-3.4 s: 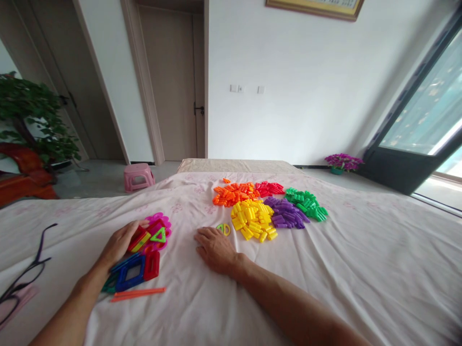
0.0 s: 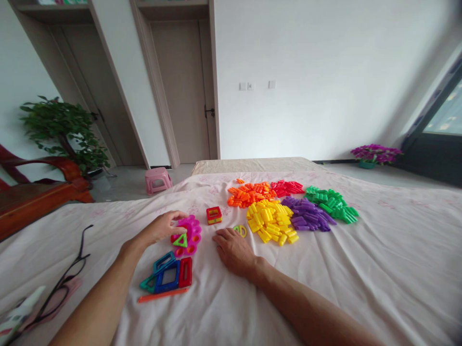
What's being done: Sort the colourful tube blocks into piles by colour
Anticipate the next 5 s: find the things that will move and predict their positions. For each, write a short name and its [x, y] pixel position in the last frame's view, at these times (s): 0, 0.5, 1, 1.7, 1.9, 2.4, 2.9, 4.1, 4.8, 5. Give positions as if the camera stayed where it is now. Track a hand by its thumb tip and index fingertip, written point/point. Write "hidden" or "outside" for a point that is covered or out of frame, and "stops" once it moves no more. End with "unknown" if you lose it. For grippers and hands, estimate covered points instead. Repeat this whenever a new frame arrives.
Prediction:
stack of yellow square magnetic tiles: [214, 219] [214, 219] [214, 219] [213, 217] [213, 208] [195, 219] [195, 220] [188, 222] stops
red square magnetic tile: [214, 211] [214, 211] [214, 211] [213, 211] [216, 206] [201, 218] [201, 219] [199, 214] [199, 216] [198, 220]
lime green triangle tile: [181, 240] [188, 237] [194, 232] [192, 232] [192, 232] hidden hidden hidden hidden hidden
left hand: [183, 228]/[185, 215] [183, 241]/[188, 233] [191, 235]/[196, 234] [186, 229]/[189, 228] [187, 225]/[189, 219] [193, 224]/[192, 210] [193, 224]/[192, 210] [186, 227]/[188, 207] [189, 228]/[190, 210] [193, 229]/[193, 211]
right hand: [218, 247]/[212, 243] [218, 246]/[211, 241] [218, 246]/[211, 241] [218, 220]/[215, 216] [215, 214]/[216, 213] [196, 226]/[196, 224] [196, 230]/[197, 230] [196, 224]/[195, 230] [202, 225]/[198, 229] [205, 232]/[199, 233]

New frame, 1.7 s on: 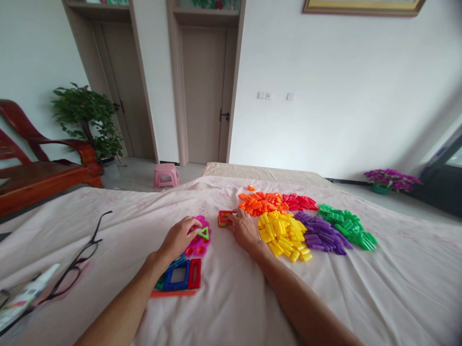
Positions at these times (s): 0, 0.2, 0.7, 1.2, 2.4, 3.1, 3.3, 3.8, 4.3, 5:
stack of yellow square magnetic tiles: [225, 222] [227, 213] [210, 221] [211, 222] [205, 224] [207, 225] [205, 223] [207, 225] stops
red square magnetic tile: [225, 215] [230, 211] [217, 221] [217, 222] [218, 217] [217, 219] [214, 222] [215, 225] [220, 220] [215, 223]
left hand: [199, 230]/[201, 230] [201, 226]/[203, 220] [210, 226]/[207, 211] [210, 227]/[208, 212] [204, 228]/[205, 208] [207, 229]/[207, 211] [210, 232]/[209, 213] [213, 232]/[212, 215] [210, 227]/[209, 213] [216, 231]/[212, 216]
right hand: [230, 225]/[227, 221] [229, 219]/[228, 218] [212, 229]/[211, 226] [212, 232]/[212, 233] [215, 227]/[212, 232] [219, 229]/[214, 232] [219, 236]/[214, 236] [208, 241]/[209, 240] [216, 230]/[213, 231] [212, 240]/[211, 239]

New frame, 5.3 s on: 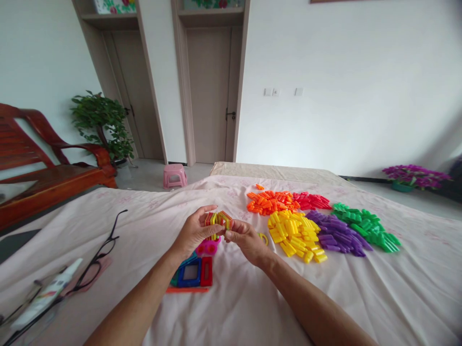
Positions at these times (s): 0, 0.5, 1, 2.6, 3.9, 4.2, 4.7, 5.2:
stack of yellow square magnetic tiles: [217, 224] [215, 222] [213, 222] hidden [199, 214] [202, 218] [209, 224] [233, 246]
red square magnetic tile: [230, 223] [222, 221] [224, 223] [240, 223] [240, 223] [240, 223] [239, 222] [242, 219]
red square magnetic tile: hidden hidden hidden [220, 224] [246, 211] [242, 218] [239, 219] [243, 216]
right hand: [227, 235]/[225, 234] [219, 236]/[217, 243] [221, 232]/[223, 242] [217, 232]/[216, 232] [249, 213]/[245, 209] [245, 214]/[239, 213] [236, 228]/[238, 215] [251, 224]/[242, 211]

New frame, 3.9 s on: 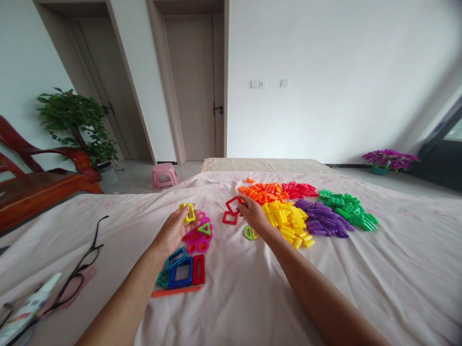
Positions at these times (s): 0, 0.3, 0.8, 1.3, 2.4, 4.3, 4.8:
stack of yellow square magnetic tiles: [188, 212] [192, 216] [200, 221] [225, 241] stops
red square magnetic tile: [235, 205] [233, 212] stops
red square magnetic tile: [193, 225] [193, 225] [193, 225] [193, 225] [210, 228] [232, 209] [231, 210]
left hand: [190, 207]/[194, 208] [195, 210]/[198, 212] [204, 218]/[206, 217] [229, 249]/[228, 222] [207, 221]/[201, 215] [174, 226]/[173, 224] [173, 227]/[172, 224]
right hand: [239, 207]/[235, 204] [236, 208]/[230, 207] [228, 222]/[229, 210] [242, 217]/[233, 205] [212, 240]/[205, 217] [233, 220]/[230, 203] [232, 222]/[229, 203]

